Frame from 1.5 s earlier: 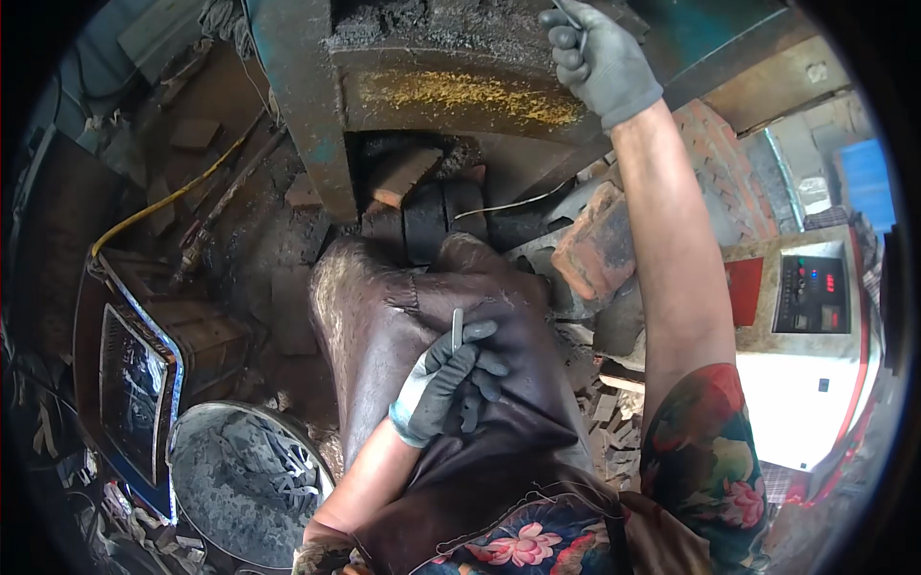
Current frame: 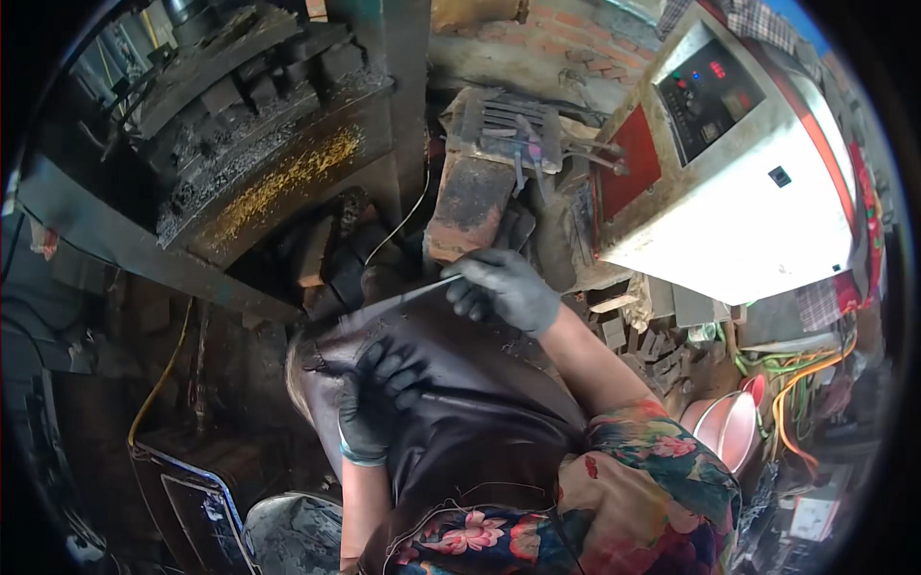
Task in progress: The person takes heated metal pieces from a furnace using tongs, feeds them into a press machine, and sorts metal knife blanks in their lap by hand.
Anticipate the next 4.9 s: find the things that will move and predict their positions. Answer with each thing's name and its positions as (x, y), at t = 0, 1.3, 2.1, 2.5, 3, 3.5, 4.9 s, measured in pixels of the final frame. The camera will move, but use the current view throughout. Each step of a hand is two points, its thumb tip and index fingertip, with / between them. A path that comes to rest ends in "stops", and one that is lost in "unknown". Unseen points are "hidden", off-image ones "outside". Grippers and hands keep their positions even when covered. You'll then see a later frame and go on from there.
metal knife blank: hidden hidden (184, 170) (157, 518) hidden hidden hidden
metal knife blank: (407, 298) (487, 154) stops
metal knife blank: (518, 158) (518, 158) (518, 158) (518, 158) (523, 157) (318, 122) hidden
right hand: (459, 269)/(446, 280) (490, 166)/(478, 166) (233, 192)/(239, 225) (301, 292)/(284, 259) (538, 174)/(514, 181) (374, 138)/(371, 172) (299, 116)/(299, 156)

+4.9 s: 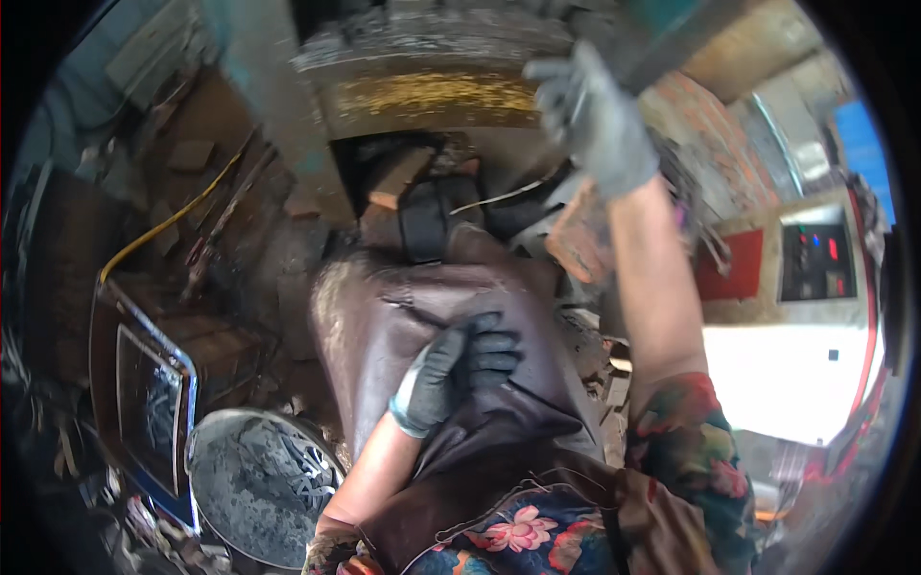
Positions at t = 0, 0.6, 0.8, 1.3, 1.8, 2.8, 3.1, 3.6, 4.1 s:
metal knife blank: hidden hidden hidden hidden (363, 66) (252, 230) (167, 356) hidden hidden
metal knife blank: hidden (667, 225) (673, 248) (625, 101) outside hidden hidden hidden outside
left hand: (461, 330)/(504, 321) (450, 330)/(483, 320) (444, 320)/(477, 316) outside/(503, 18) (392, 152)/(444, 181) (307, 292)/(351, 299) (209, 358)/(237, 342) (296, 280)/(303, 262) (442, 324)/(444, 301)
right hand: (573, 54)/(531, 85) (668, 246)/(642, 248) (662, 282)/(646, 280) (648, 176)/(621, 198) (551, 22)/(527, 50) (536, 52)/(490, 73) (575, 200)/(553, 209) (591, 188)/(567, 187) (562, 42)/(522, 70)

